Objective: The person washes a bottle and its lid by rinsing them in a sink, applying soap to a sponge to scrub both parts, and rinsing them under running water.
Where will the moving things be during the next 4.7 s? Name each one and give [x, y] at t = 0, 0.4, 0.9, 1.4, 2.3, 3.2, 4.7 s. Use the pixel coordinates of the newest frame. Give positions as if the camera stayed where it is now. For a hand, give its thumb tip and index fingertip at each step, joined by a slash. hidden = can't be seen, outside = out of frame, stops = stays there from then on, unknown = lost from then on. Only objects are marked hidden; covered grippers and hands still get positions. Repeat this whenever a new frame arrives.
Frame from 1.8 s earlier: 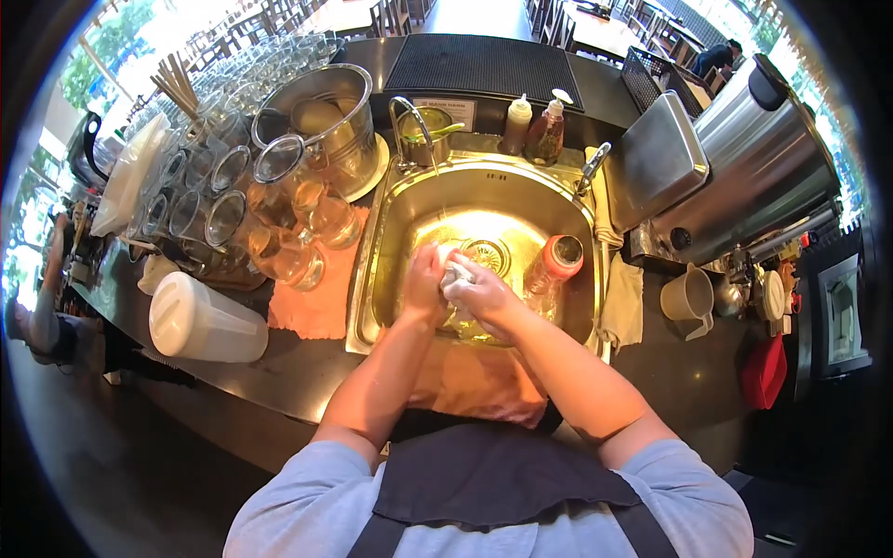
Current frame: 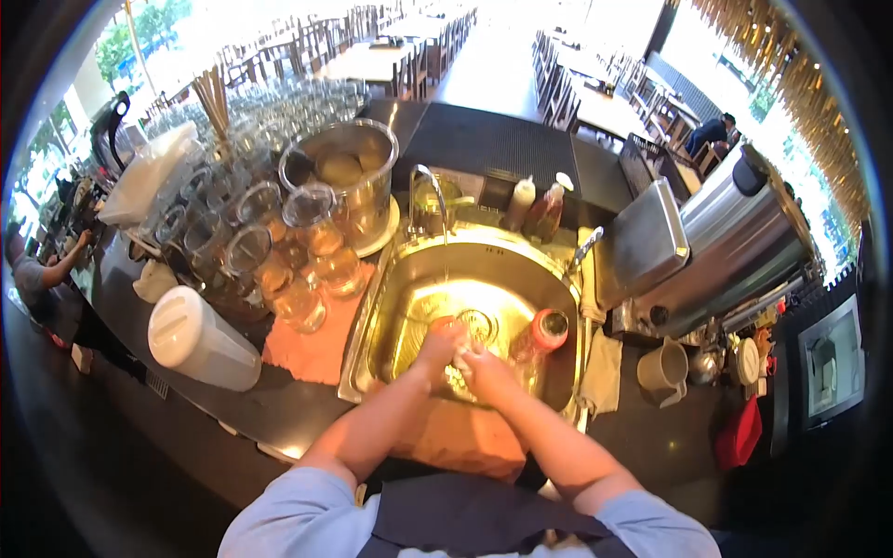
pink bottle lid with loop: [449, 335] [443, 336] [448, 331] [449, 334] [460, 312] [441, 267] [444, 292]
soapy sponge: [465, 359] [465, 348] [469, 333] [461, 348] [452, 180] [435, 190] [435, 190]
left hand: [453, 318]/[458, 318] [435, 318]/[446, 318] [440, 313]/[455, 311] [450, 316]/[463, 318] [455, 286]/[462, 293] [448, 248]/[454, 249] [435, 294]/[446, 294]
right hand: [462, 365]/[456, 346] [466, 359]/[459, 346] [481, 324]/[469, 312] [465, 339]/[458, 330] [446, 187]/[452, 189] [428, 241]/[425, 253] [428, 300]/[444, 277]

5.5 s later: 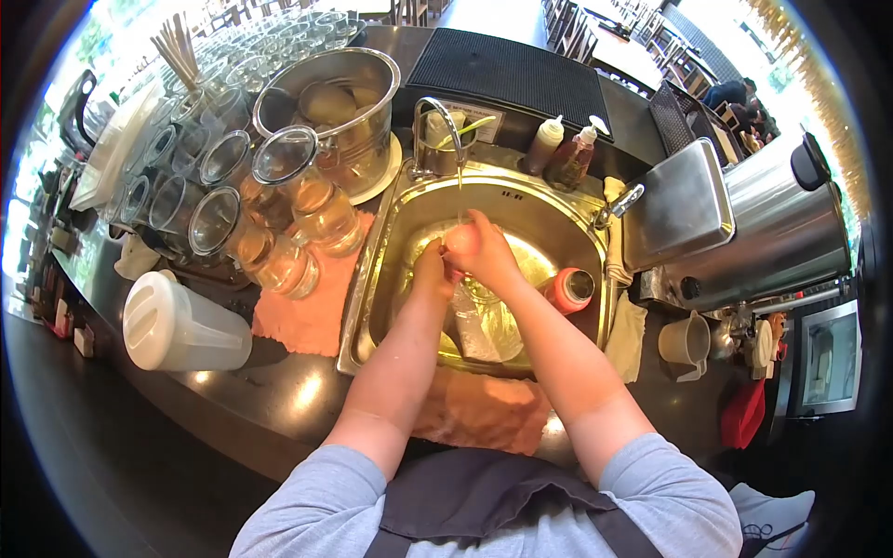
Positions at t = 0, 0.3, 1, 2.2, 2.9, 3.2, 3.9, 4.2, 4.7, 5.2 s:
pink bottle lid with loop: [459, 241] [454, 218] [456, 212] [448, 223] [452, 227] [449, 230] [450, 235] [449, 227] stops
left hand: [437, 238]/[450, 240] [433, 222]/[447, 220] [472, 212]/[464, 195] [436, 214]/[452, 212] [427, 206]/[443, 212] [421, 211]/[435, 217] [434, 218]/[443, 234] [431, 210]/[442, 222] [431, 214]/[444, 220] [428, 206]/[444, 212]
right hand: [451, 255]/[472, 211] [437, 239]/[463, 195] [473, 195]/[458, 195] [472, 185]/[467, 187] [474, 272]/[477, 268] [470, 283]/[477, 276] [473, 276]/[483, 274] [463, 291]/[477, 285] [461, 280]/[463, 290] [465, 238]/[470, 229]

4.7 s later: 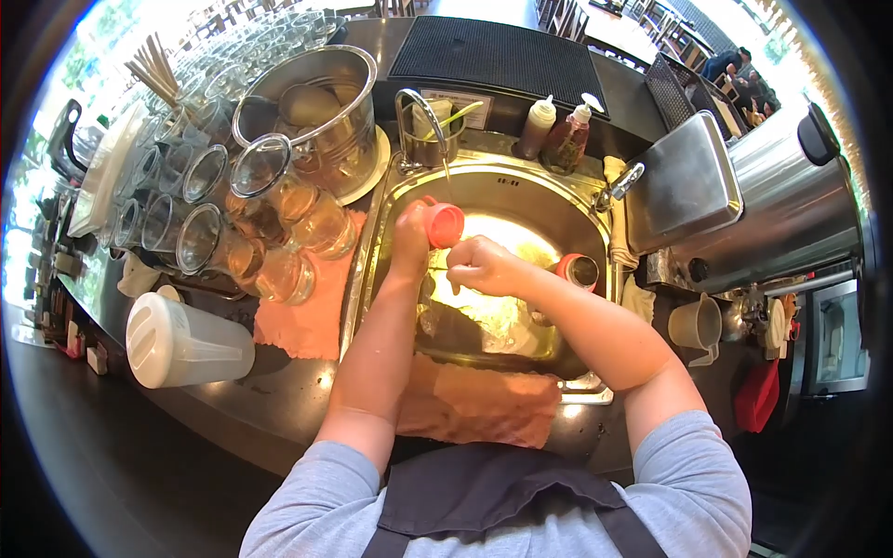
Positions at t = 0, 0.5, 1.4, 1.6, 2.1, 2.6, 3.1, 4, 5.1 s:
pink bottle lid with loop: [442, 225] [439, 221] [443, 222] [450, 226] [441, 230] [440, 231] [438, 229] [456, 235] [418, 273]
left hand: [422, 208]/[436, 214] [418, 201]/[434, 206] [429, 190]/[440, 201] [433, 191]/[446, 203] [422, 196]/[436, 204] [425, 196]/[440, 200] [421, 195]/[436, 204] [436, 214]/[457, 227] [436, 224]/[445, 243]
right hand: [455, 276]/[458, 286] [457, 232]/[461, 222] [460, 285]/[479, 292] [455, 291]/[474, 295] [448, 297]/[475, 302] [435, 311]/[460, 312] [440, 306]/[462, 299] [429, 300]/[448, 298] [437, 313]/[453, 301]

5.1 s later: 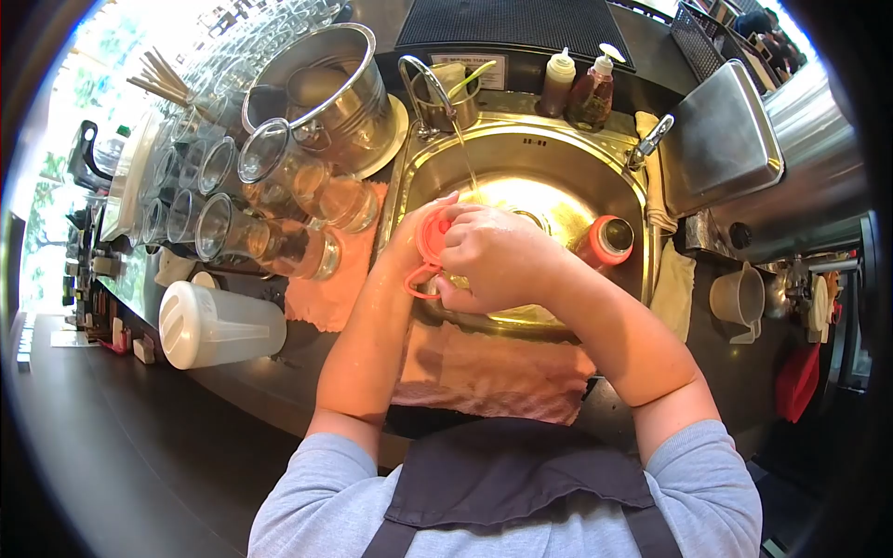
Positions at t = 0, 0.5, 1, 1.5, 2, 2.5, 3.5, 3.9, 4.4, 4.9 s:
pink metal bottle: [603, 244] [603, 244] [603, 244] [603, 244] [603, 244] [603, 244] [603, 244] [603, 244] [588, 248] [486, 228]
pink bottle lid with loop: [434, 241] [433, 243] [434, 241] [435, 250] [439, 252] [439, 201] [466, 182] [468, 178] [474, 171] [449, 220]
left hand: [451, 189]/[460, 208] [457, 194]/[460, 215] [458, 197]/[461, 219] [456, 201]/[458, 224] [448, 204]/[450, 228] [438, 173]/[447, 193] [441, 171]/[457, 175] [456, 156]/[466, 156] [456, 160]/[464, 157] [447, 202]/[459, 205]
right hand: [448, 282]/[465, 269] [448, 293]/[470, 276] [439, 297]/[462, 282] [451, 313]/[471, 292] [478, 343]/[497, 316] [489, 237]/[501, 239] [456, 198]/[469, 156] [478, 155]/[474, 192] [596, 232]/[624, 201] [473, 190]/[489, 158]

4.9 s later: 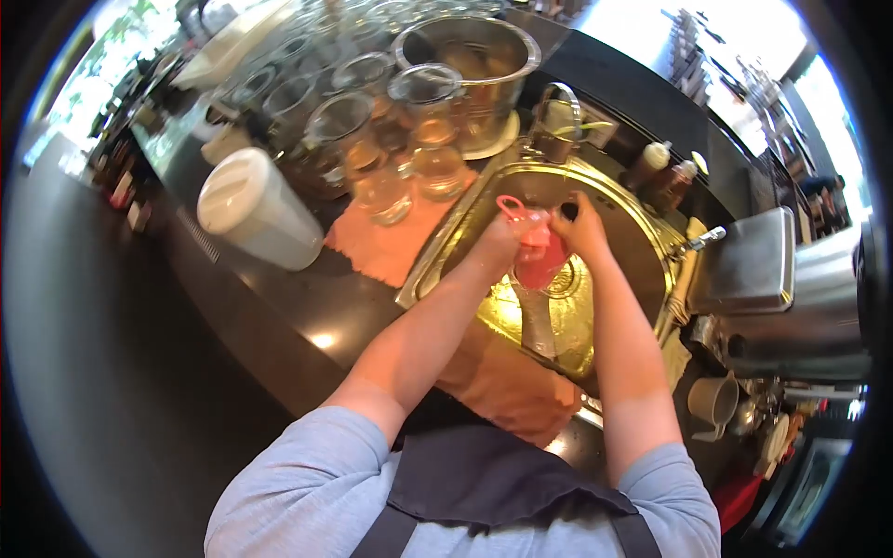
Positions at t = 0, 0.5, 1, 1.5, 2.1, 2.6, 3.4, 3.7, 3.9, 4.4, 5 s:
pink metal bottle: [544, 251] [519, 246] [523, 239] [519, 244] [510, 241] [549, 217] [536, 254] [539, 251] [554, 250] [550, 261] [557, 240]
pink bottle lid with loop: [530, 227] [462, 274] [476, 311] [453, 301] [454, 303] [453, 303] [453, 301] [451, 300] [453, 341] [442, 355] [442, 355]
left hand: [539, 212]/[542, 219] [468, 265]/[469, 268] [483, 332]/[469, 292] [463, 313]/[449, 282] [460, 311]/[449, 283] [459, 311]/[447, 283] [457, 310]/[446, 283] [457, 310]/[446, 283] [455, 361]/[453, 322] [447, 328]/[449, 269] [584, 203]/[562, 189]
right hand: [548, 215]/[570, 197] [527, 209]/[553, 198] [541, 196]/[563, 193] [538, 204]/[559, 202] [515, 225]/[549, 245] [579, 218]/[562, 200] [522, 275]/[554, 249] [523, 275]/[558, 247] [541, 273]/[572, 249] [546, 291]/[573, 254] [538, 258]/[579, 229]

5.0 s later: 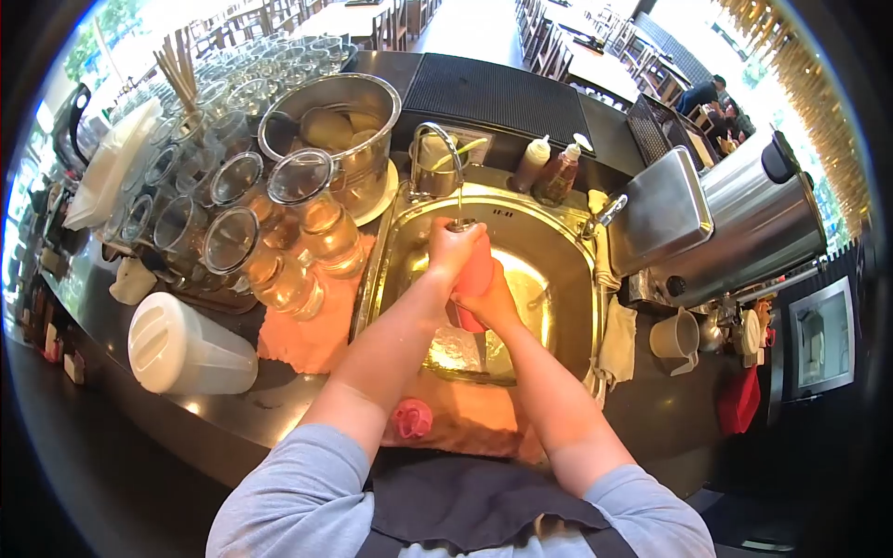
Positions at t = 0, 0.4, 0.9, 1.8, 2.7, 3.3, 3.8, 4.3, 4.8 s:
pink metal bottle: [472, 272] [468, 273] [472, 266] [470, 277] [455, 269] [480, 307] [487, 308] [472, 276] [460, 262]
left hand: [484, 226]/[458, 219] [464, 202]/[457, 212] [485, 237]/[459, 247] [420, 204]/[441, 209] [431, 202]/[439, 206] [442, 245]/[453, 253] [439, 245]/[448, 251] [487, 235]/[464, 242] [482, 243]/[463, 230]
right hand: [460, 294]/[487, 251] [467, 288]/[471, 256] [477, 306]/[500, 258] [459, 292]/[481, 246] [437, 278]/[461, 244] [470, 265]/[447, 278] [481, 266]/[457, 282] [456, 280]/[485, 237] [445, 263]/[469, 226]

